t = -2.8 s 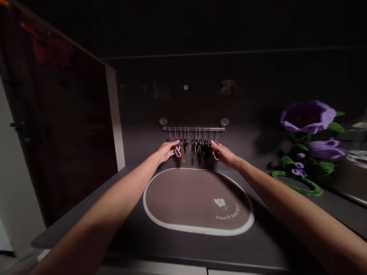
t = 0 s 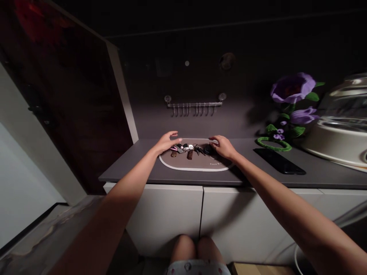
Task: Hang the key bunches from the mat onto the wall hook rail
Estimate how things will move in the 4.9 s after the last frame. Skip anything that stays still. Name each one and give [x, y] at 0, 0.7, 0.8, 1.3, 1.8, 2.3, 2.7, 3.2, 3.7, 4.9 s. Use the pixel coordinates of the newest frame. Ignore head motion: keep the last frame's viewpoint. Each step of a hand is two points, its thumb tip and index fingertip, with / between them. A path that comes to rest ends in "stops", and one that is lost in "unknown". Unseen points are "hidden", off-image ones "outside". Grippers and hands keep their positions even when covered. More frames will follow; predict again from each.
key bunch with pink loop: [174, 149] [174, 149] [174, 149] [174, 149] [174, 149] [174, 149] [174, 148] [174, 148] [178, 147] [172, 140]
left hand: [180, 141]/[178, 133] [169, 135]/[167, 150] [169, 135]/[167, 150] [177, 132]/[176, 141] [178, 139]/[180, 140] [178, 146]/[179, 147] [178, 146]/[179, 147] [177, 145]/[178, 149] [179, 141]/[180, 143] [170, 128]/[170, 128]
right hand: [210, 144]/[208, 141] [214, 133]/[214, 151] [214, 133]/[214, 151] [194, 135]/[198, 147] [180, 138]/[182, 140] [183, 151]/[181, 149] [185, 153]/[182, 151] [184, 153]/[183, 151] [180, 143]/[182, 143] [174, 129]/[175, 130]

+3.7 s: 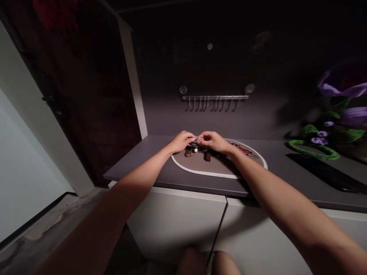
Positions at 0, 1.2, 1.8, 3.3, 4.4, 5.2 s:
key bunch with pink loop: [194, 146] [188, 138] [185, 123] [191, 120] stops
left hand: [195, 139]/[196, 142] [187, 123]/[186, 124] [178, 117]/[178, 120] [180, 126]/[181, 128] [188, 141]/[189, 141] [188, 143]/[186, 146]
right hand: [198, 142]/[199, 142] [192, 125]/[191, 126] [186, 110]/[188, 112] [190, 110]/[191, 111] [196, 140]/[194, 140] [194, 144]/[194, 144]

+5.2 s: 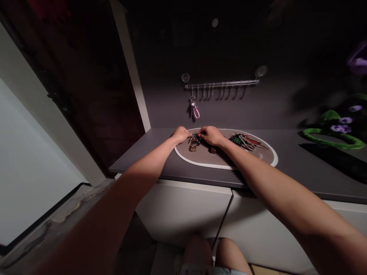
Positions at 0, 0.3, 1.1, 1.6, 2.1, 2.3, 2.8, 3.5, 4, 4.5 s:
key bunch with tan strap: [193, 145] [193, 145] [192, 149] [192, 147] [192, 140] [193, 139] [194, 136] [198, 115] [196, 108] [196, 112]
left hand: [192, 136]/[190, 138] [193, 137]/[188, 137] [189, 140]/[186, 141] [192, 134]/[189, 137] [191, 122]/[191, 124] [191, 120]/[191, 121] [193, 117]/[193, 118] [188, 119]/[190, 122] stops
right hand: [199, 136]/[198, 136] [199, 136]/[198, 136] [199, 134]/[198, 135] [199, 134]/[198, 134] [198, 128]/[196, 126] [198, 125]/[196, 122] [198, 119]/[198, 120] [202, 100]/[203, 101] [201, 96]/[201, 94] [201, 102]/[200, 100]

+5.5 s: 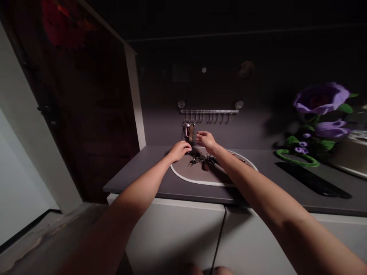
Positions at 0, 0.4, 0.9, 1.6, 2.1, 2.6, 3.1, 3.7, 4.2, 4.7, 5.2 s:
small black key bunch: [193, 162] [193, 162] [192, 160] [193, 157] [193, 153] [194, 150] [199, 136] [197, 125] stops
left hand: [190, 149]/[191, 150] [193, 156]/[191, 159] [194, 159]/[190, 162] [195, 150]/[192, 152] [194, 145]/[191, 147] [193, 144]/[192, 146] [188, 144]/[189, 147] [189, 145]/[190, 149] [188, 145]/[189, 149] stops
right hand: [197, 135]/[196, 133] [198, 148]/[196, 147] [195, 157]/[195, 156] unknown

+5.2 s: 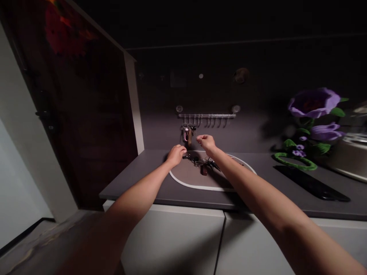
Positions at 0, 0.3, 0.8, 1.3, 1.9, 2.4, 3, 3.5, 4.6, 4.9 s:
small black key bunch: [191, 158] [191, 158] [191, 158] [191, 160] [191, 160] [191, 159] [192, 156] [196, 150] [199, 128] [199, 130]
left hand: [185, 151]/[187, 152] [186, 154]/[187, 153] [186, 157]/[187, 156] [186, 158]/[186, 158] [188, 155]/[188, 155] [190, 151]/[188, 151] [192, 150]/[189, 150] [190, 151]/[190, 152] [189, 154]/[190, 155] [188, 154]/[190, 155]
right hand: [197, 139]/[196, 139] [198, 150]/[197, 151] [195, 157]/[194, 157] [194, 157]/[194, 157] [193, 159]/[192, 158] [192, 154]/[191, 154] [192, 151]/[193, 152] [197, 146]/[198, 146] [200, 123]/[202, 123] [200, 126]/[201, 126]

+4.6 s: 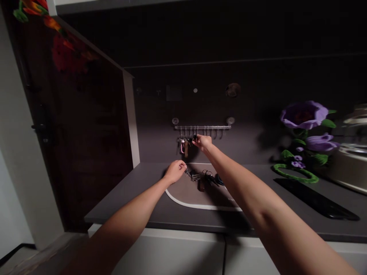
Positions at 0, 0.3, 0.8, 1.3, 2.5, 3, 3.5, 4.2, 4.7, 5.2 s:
small silver key bunch: [192, 175] [192, 175] [192, 175] [192, 175] [186, 174] [187, 171] [188, 169] [197, 150] [197, 141] [197, 143]
right hand: [196, 135]/[197, 135] [196, 138]/[196, 137] [198, 142]/[198, 140] [197, 155]/[197, 153] [190, 170]/[189, 168] [189, 166]/[188, 166] [189, 163]/[190, 164] [196, 144]/[198, 145] [199, 134]/[199, 135] [198, 138]/[198, 138]

